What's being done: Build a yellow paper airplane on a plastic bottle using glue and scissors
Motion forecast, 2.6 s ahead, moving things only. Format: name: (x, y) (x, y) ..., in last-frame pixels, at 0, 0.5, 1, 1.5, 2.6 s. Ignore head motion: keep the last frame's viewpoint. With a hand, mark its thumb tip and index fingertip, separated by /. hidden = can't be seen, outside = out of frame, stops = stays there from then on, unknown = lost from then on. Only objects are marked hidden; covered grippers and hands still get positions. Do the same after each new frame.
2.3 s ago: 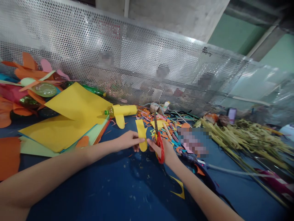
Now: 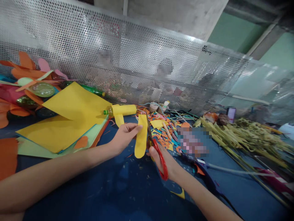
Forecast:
red-handled scissors: (153, 145) (154, 144) (154, 144) (154, 142) (155, 140)
rounded yellow paper strip: (142, 136) (144, 137) (145, 137) (140, 136) (132, 127)
left hand: (143, 127)/(145, 131) (144, 128)/(148, 131) (145, 128)/(148, 133) (143, 126)/(145, 130) (138, 121)/(140, 127)
right hand: (148, 147)/(147, 152) (151, 144)/(150, 157) (151, 143)/(150, 156) (151, 140)/(154, 153) (151, 138)/(155, 151)

